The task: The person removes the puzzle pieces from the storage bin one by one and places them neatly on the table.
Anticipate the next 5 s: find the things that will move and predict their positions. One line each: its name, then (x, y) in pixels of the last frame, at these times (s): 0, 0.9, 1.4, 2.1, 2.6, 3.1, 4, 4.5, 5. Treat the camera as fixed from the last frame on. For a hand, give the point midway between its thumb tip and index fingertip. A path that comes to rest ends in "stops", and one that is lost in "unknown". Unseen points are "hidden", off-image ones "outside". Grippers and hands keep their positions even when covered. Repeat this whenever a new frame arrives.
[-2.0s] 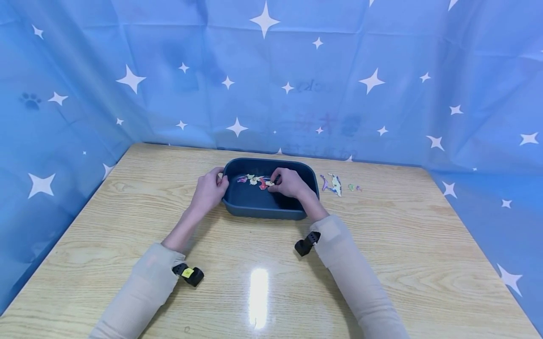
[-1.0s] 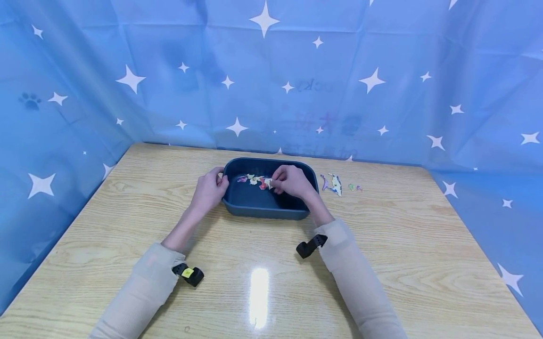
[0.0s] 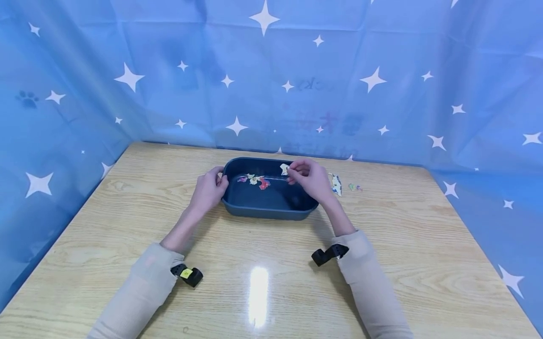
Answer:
white cartoon puzzle piece: (284, 169) (325, 173) (355, 178) (370, 189) stops
right hand: (295, 170) (335, 173) (366, 177) (381, 190) (382, 189) (378, 183) (336, 171) (307, 170) (286, 172)

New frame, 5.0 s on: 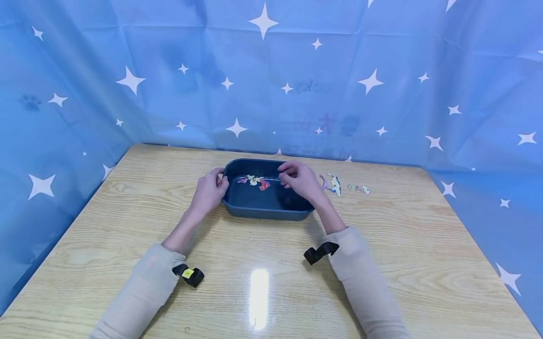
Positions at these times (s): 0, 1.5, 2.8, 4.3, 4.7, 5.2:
red-pink puzzle piece: (264, 185) (264, 184) (306, 162) (378, 192) stops
right hand: (286, 173) (271, 181) (316, 159) (390, 190) (389, 190) (388, 184)

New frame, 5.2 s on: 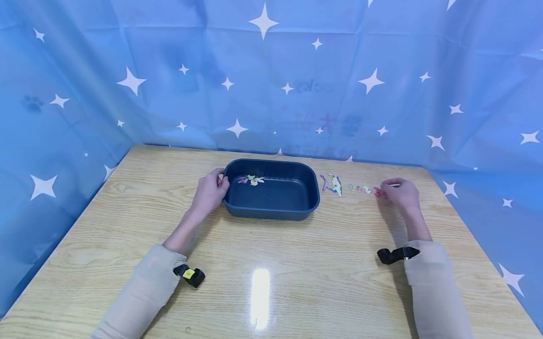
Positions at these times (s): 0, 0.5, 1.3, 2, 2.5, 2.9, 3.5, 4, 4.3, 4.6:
right hand: (389, 184) (373, 175) (323, 165) (285, 172) (272, 180) (266, 181) (268, 184) stops

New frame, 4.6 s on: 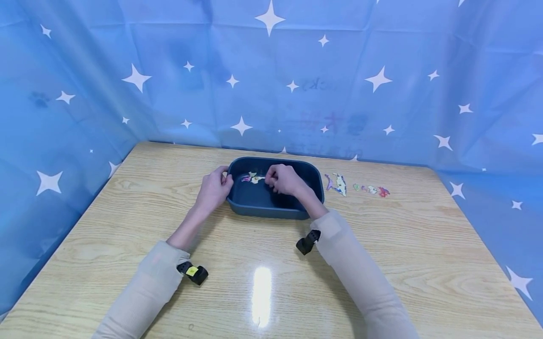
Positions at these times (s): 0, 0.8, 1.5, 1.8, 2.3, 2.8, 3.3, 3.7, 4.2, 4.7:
tiny pale puzzle piece: (263, 178) (272, 180) (286, 177) (298, 177) (326, 181) (334, 199) stops
right hand: (275, 181) (279, 181) (294, 176) (306, 175) (332, 175) (343, 196) (342, 201) (342, 200) (346, 194) (337, 174)

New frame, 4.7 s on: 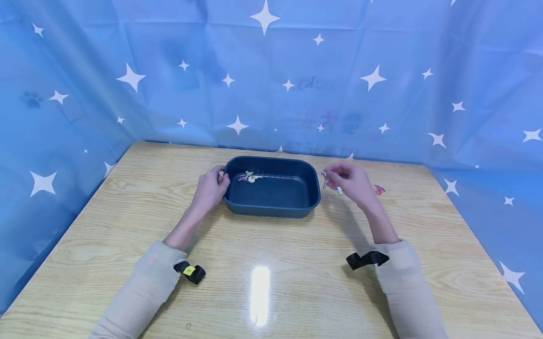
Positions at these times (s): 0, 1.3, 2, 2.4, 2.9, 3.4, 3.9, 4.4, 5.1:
cream pony puzzle piece: (252, 178) (252, 178) (252, 178) (251, 179) (250, 185) (250, 176) (264, 169) (282, 167) (317, 168)
right hand: (333, 172) (274, 167) (259, 172) (259, 177) (261, 185) (258, 177) (271, 169) (290, 167) (327, 167)

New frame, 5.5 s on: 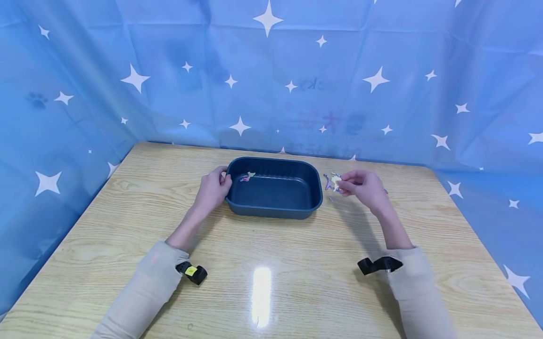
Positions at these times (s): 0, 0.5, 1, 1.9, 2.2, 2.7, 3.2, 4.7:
cream pony puzzle piece: (336, 182) (343, 199) (340, 202) stops
right hand: (346, 182) (354, 198) (352, 202) (348, 183) (339, 177) (318, 172) (290, 170) (250, 181)

